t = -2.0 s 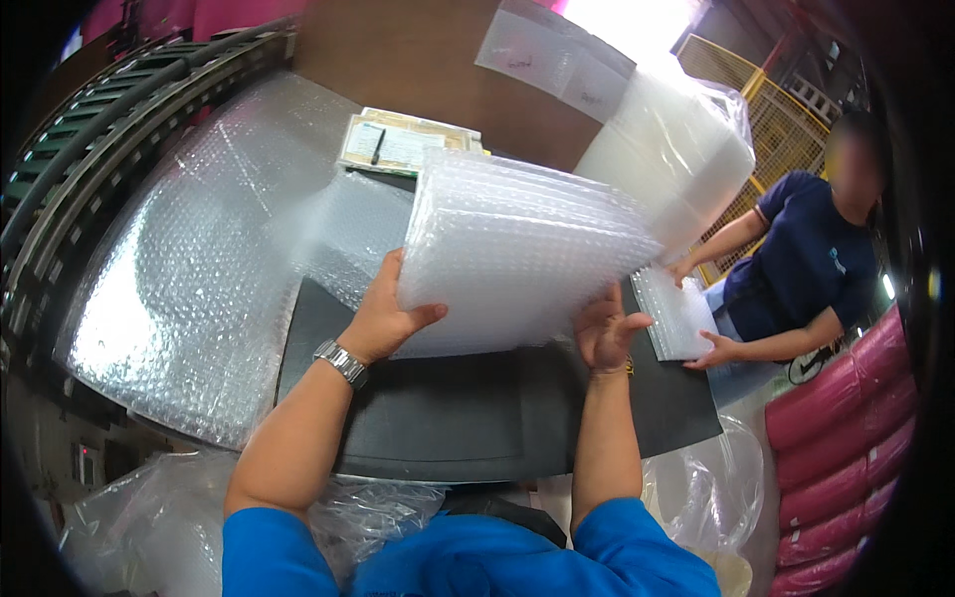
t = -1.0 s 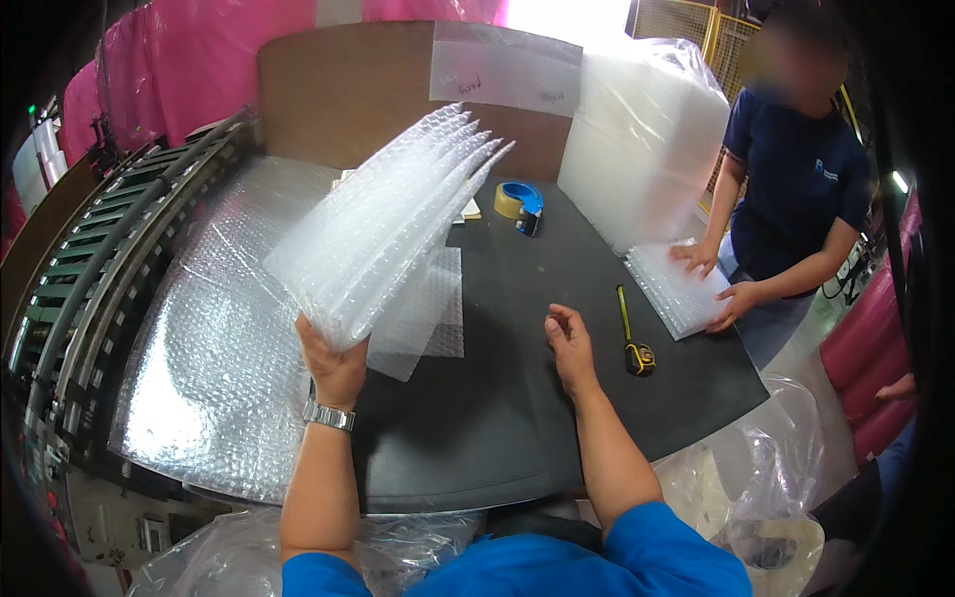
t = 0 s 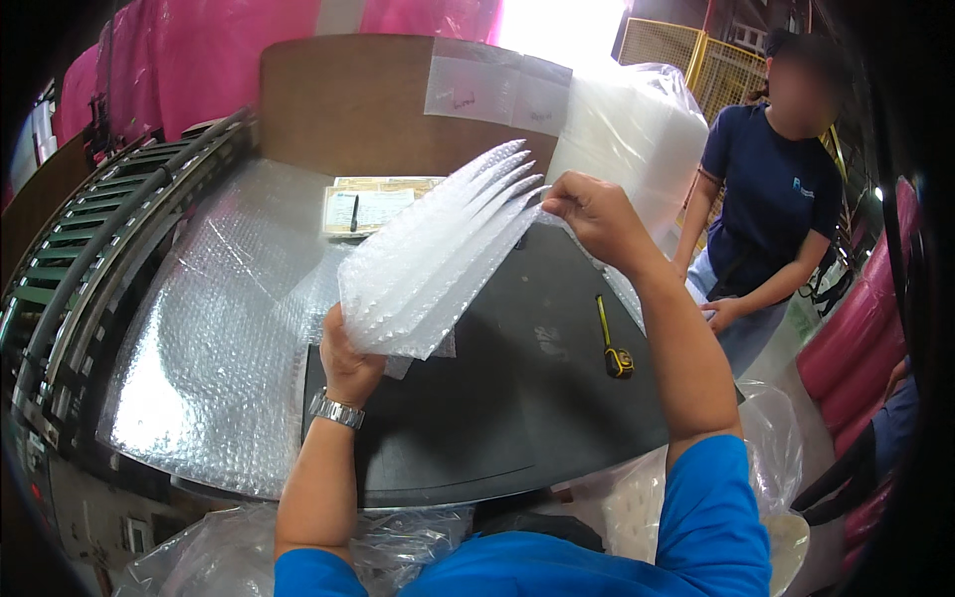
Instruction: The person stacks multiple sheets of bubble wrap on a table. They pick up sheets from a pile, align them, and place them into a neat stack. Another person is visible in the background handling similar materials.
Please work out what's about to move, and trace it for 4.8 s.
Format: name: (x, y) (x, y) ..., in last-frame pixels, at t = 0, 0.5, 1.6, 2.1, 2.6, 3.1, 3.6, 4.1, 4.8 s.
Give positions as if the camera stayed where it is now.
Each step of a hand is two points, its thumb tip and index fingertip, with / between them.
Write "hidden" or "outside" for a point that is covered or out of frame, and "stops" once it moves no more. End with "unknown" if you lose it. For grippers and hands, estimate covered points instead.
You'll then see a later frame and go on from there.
stack of bubble wrap sheets: (433, 251) (441, 251) (477, 278) (477, 285) (471, 302) (461, 282) (456, 279) (458, 265) (455, 259)
single bubble wrap sheet: hidden hidden hidden hidden (477, 217) (582, 316) (445, 342) (454, 340) (143, 434)
left hand: (386, 333)/(352, 302) (398, 332)/(359, 298) (417, 348)/(380, 306) (418, 352)/(385, 310) (419, 348)/(384, 307) (418, 336)/(382, 297) (426, 340)/(388, 297) (425, 342)/(385, 294) (423, 313)/(390, 279)
right hand: (549, 199)/(556, 200) (573, 185)/(571, 177) (562, 230)/(559, 225) (562, 242)/(551, 237) (556, 182)/(546, 174) (649, 240)/(649, 217) (500, 299)/(500, 276) (524, 304)/(519, 273) (253, 403)/(246, 270)

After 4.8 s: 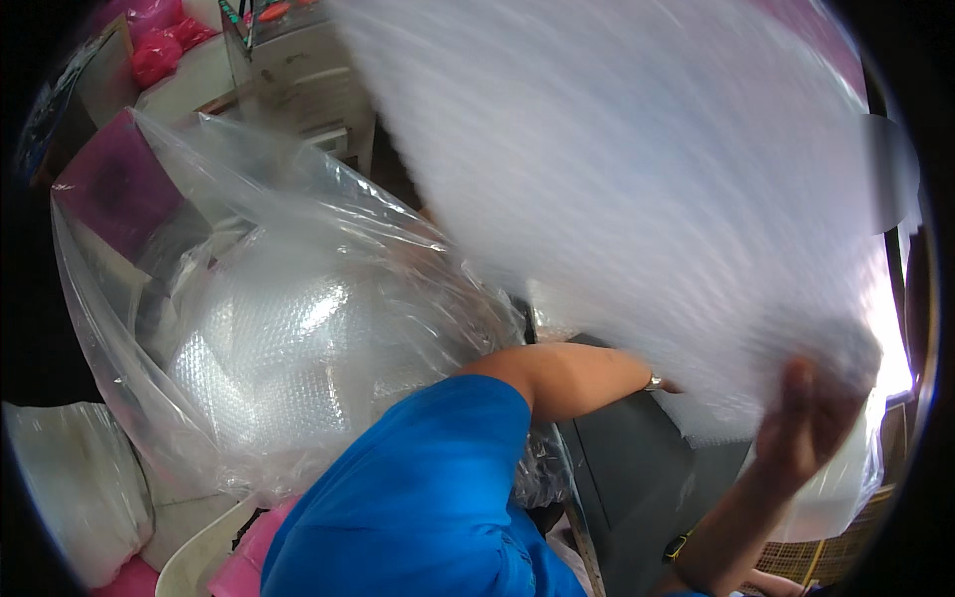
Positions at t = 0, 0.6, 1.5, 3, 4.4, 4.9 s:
stack of bubble wrap sheets: (752, 395) (758, 393) (706, 359) (772, 573) outside outside
single bubble wrap sheet: (627, 187) (353, 297) hidden hidden hidden hidden
stack of bubble wrap sheets: (692, 299) (692, 299) (692, 299) (692, 299) (692, 299) (697, 344)
left hand: (711, 390)/(723, 349) (711, 404)/(725, 364) (688, 325)/(680, 336) (692, 369)/(693, 352) (693, 370)/(696, 357) (653, 312)/(660, 269)
right hand: (794, 372)/(840, 332) (422, 400)/(413, 295) (707, 449)/(693, 421) (742, 585)/(744, 578) outside/(711, 595) (725, 389)/(714, 408)

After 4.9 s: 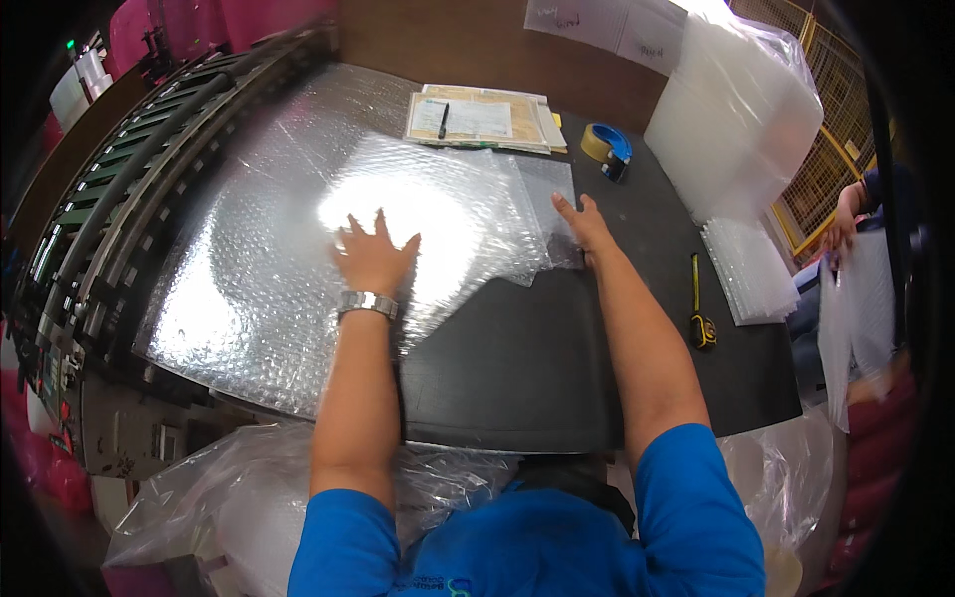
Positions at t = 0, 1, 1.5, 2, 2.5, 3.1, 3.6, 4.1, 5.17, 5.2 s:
stack of bubble wrap sheets: (455, 224) (519, 296) (517, 273) (537, 224) (556, 203) (544, 230) (532, 260) (548, 252) (570, 244) (570, 246)
left hand: (414, 243)/(378, 212) (449, 261)/(418, 233) (433, 234)/(415, 225) (463, 246)/(443, 216) (437, 275)/(401, 188) (414, 232)/(424, 194) (465, 261)/(434, 200) (464, 285)/(433, 220) (515, 299)/(469, 195) (519, 300)/(483, 202)
right hand: (554, 190)/(581, 202) (603, 284)/(623, 253) (594, 285)/(622, 260) (594, 284)/(612, 243) (622, 296)/(627, 255) (631, 286)/(667, 236) (614, 295)/(632, 242) (612, 315)/(635, 258) (639, 274)/(614, 155) (635, 277)/(600, 158)

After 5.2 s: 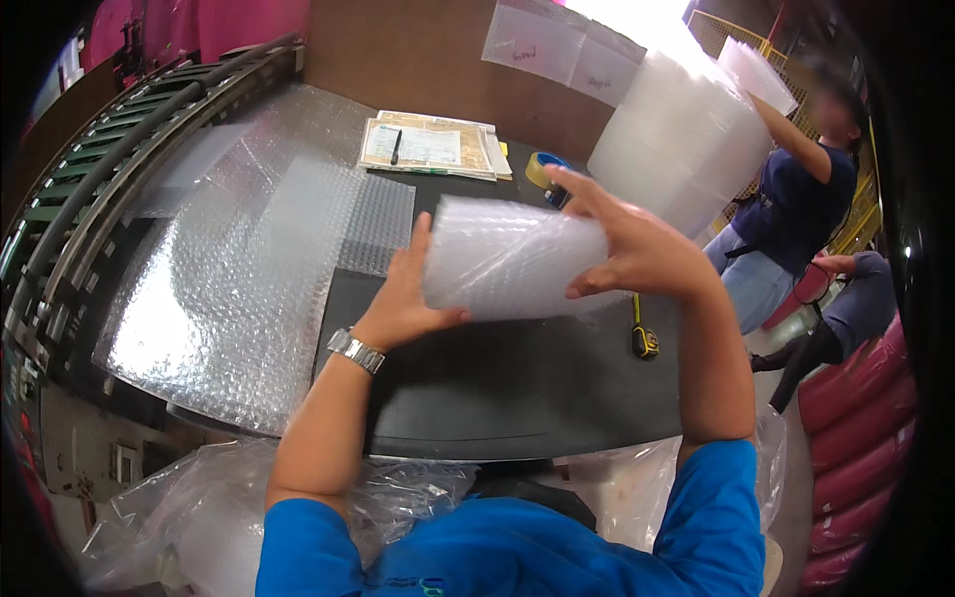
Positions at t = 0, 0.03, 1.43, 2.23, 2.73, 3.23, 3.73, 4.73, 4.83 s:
stack of bubble wrap sheets: (515, 261) (514, 263) (498, 239) (468, 202) (480, 217) (464, 219) (410, 160) (389, 165) (381, 169)
left hand: (462, 314)/(421, 216) (467, 315)/(433, 223) (451, 289)/(423, 245) (414, 279)/(373, 244) (422, 288)/(390, 244) (382, 270)/(353, 242) (386, 255)/(336, 234) (359, 233)/(338, 219) (342, 223)/(362, 211)
right hand: (580, 285)/(557, 179) (576, 288)/(544, 182) (607, 255)/(592, 230) (556, 268)/(550, 266) (553, 270)/(545, 269) stops

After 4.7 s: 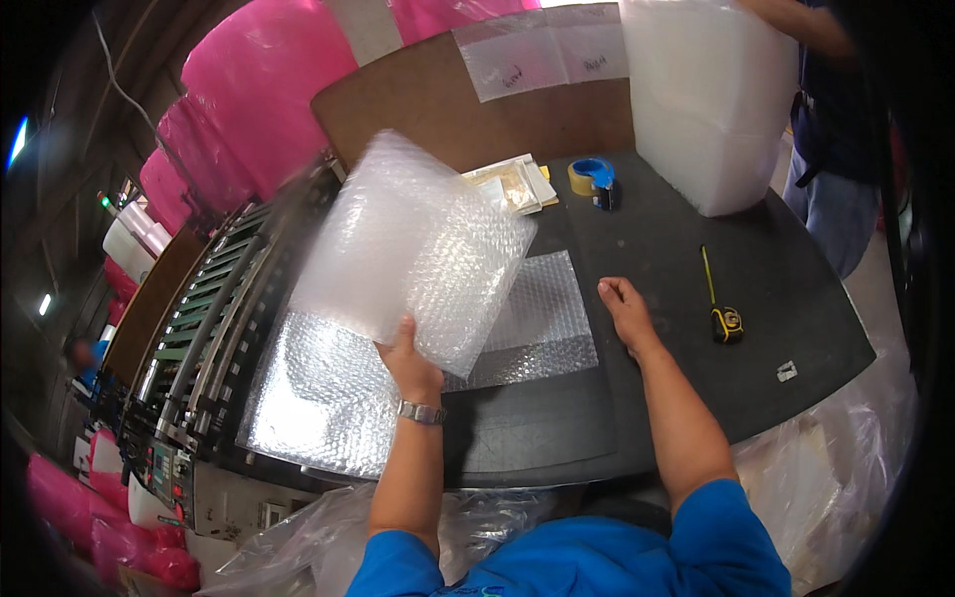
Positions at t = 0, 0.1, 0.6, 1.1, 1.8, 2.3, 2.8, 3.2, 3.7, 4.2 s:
stack of bubble wrap sheets: (410, 254) (406, 259) (387, 244) (457, 254) (594, 265) (546, 294) (553, 301) (564, 293) (541, 293) (538, 316)
left hand: (402, 317)/(392, 307) (388, 313)/(408, 296) (361, 311)/(389, 290) (460, 350)/(436, 328) (435, 299)/(420, 247) (525, 230)/(535, 187) (540, 241)/(534, 170) (532, 227)/(527, 152) (538, 228)/(529, 198) (454, 294)/(441, 280)
right hand: (601, 285)/(600, 284) (599, 284)/(598, 283) (596, 283)/(593, 283) (603, 302)/(553, 289) (670, 275)/(600, 254) (639, 285)/(584, 274) (633, 283)/(575, 278) (633, 284)/(564, 281) (625, 282)/(568, 281) (625, 285)/(604, 260)

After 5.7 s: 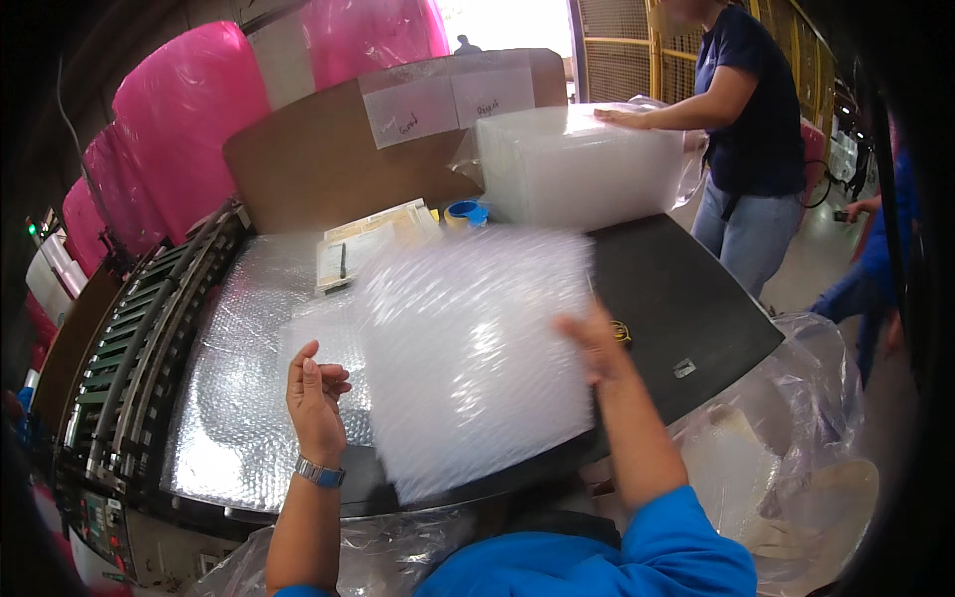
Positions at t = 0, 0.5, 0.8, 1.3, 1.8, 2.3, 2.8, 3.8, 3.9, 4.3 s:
stack of bubble wrap sheets: (477, 358) (707, 297) (699, 299) (698, 294) (697, 289) (697, 293) (698, 294) (670, 299) stops
loose bunch of bubble wrap sheets: (331, 346) (331, 346) (331, 346) (331, 346) (331, 346) (331, 346) (331, 346) (379, 372) (375, 363) (363, 353)
left hand: (312, 362)/(318, 347) outside outside outside outside outside (365, 554)/(452, 550) (333, 366)/(292, 353) (342, 363)/(303, 351) (350, 353)/(320, 339)
right hand: (558, 322)/(559, 287) (745, 310)/(742, 322) (756, 317)/(754, 321) (741, 320)/(761, 323) (736, 319)/(756, 320) (737, 321)/(757, 321) (739, 324)/(759, 323) (484, 352)/(506, 312) (458, 317)/(484, 288) (398, 302)/(411, 283)

